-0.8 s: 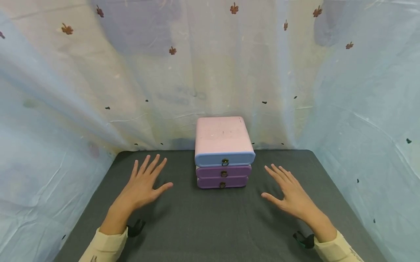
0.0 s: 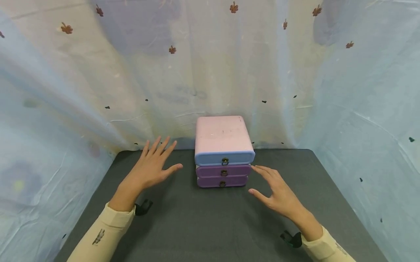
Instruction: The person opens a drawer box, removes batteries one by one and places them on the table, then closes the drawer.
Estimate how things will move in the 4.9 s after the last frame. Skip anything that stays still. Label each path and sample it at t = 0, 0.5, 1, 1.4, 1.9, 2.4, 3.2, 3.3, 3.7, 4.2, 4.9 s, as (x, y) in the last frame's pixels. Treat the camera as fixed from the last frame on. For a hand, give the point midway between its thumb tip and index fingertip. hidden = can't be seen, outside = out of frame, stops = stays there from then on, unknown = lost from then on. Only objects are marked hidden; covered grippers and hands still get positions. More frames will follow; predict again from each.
left hand: (175, 155) (184, 146) (193, 141) (200, 137) (206, 134) (207, 134) unknown
right hand: (249, 180) (240, 178) (232, 175) (229, 172) (226, 171) (224, 170) (221, 169) (221, 168) (222, 169) (222, 169) (223, 175)

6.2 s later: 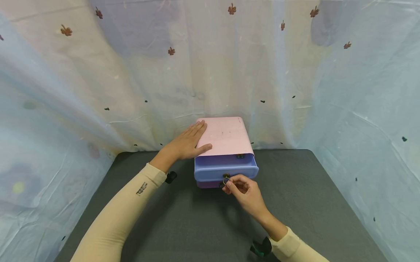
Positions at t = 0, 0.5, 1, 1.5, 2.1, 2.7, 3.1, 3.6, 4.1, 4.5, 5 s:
blue plastic drawer with ring pull: (226, 168) (227, 170) (227, 172) (227, 173) (228, 174) (228, 176) (228, 177) (228, 179) stops
right hand: (225, 186) (226, 190) (227, 194) (227, 197) (227, 201) (227, 204) (228, 207) (228, 209) (229, 212) (230, 214) (229, 216)

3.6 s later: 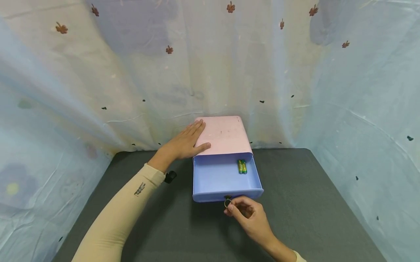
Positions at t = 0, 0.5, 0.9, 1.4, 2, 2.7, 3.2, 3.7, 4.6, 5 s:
right hand: (227, 209) (228, 212) (229, 214) (228, 216) (228, 218) (227, 218) (228, 217) (233, 218) (244, 218) (249, 214)

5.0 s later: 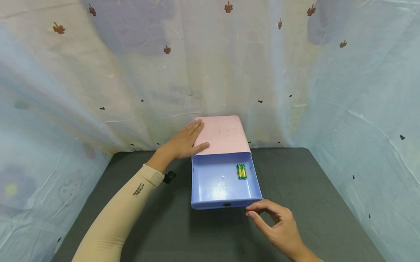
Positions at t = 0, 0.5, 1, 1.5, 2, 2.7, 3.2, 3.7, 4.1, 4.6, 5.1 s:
right hand: (247, 214) (253, 200) (251, 181) (247, 175) (242, 172) (239, 172) (238, 171) stops

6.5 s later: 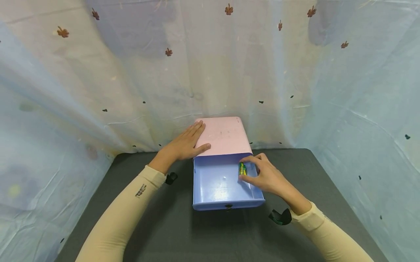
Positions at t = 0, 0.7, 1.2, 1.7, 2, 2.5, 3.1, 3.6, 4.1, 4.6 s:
green and yellow battery: (242, 169) (250, 163) (259, 162) (266, 164) (269, 166) (270, 170) (268, 174) (266, 178) stops
right hand: (238, 171) (246, 167) (256, 165) (264, 167) (266, 169) (267, 172) (266, 176) (263, 180) stops

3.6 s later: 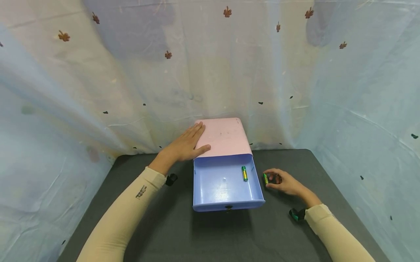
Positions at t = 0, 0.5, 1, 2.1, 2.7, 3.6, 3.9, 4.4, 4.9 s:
right hand: (263, 181) (263, 182) (262, 182) (263, 182) (264, 176) (261, 169) (260, 168) (256, 167) (250, 170)

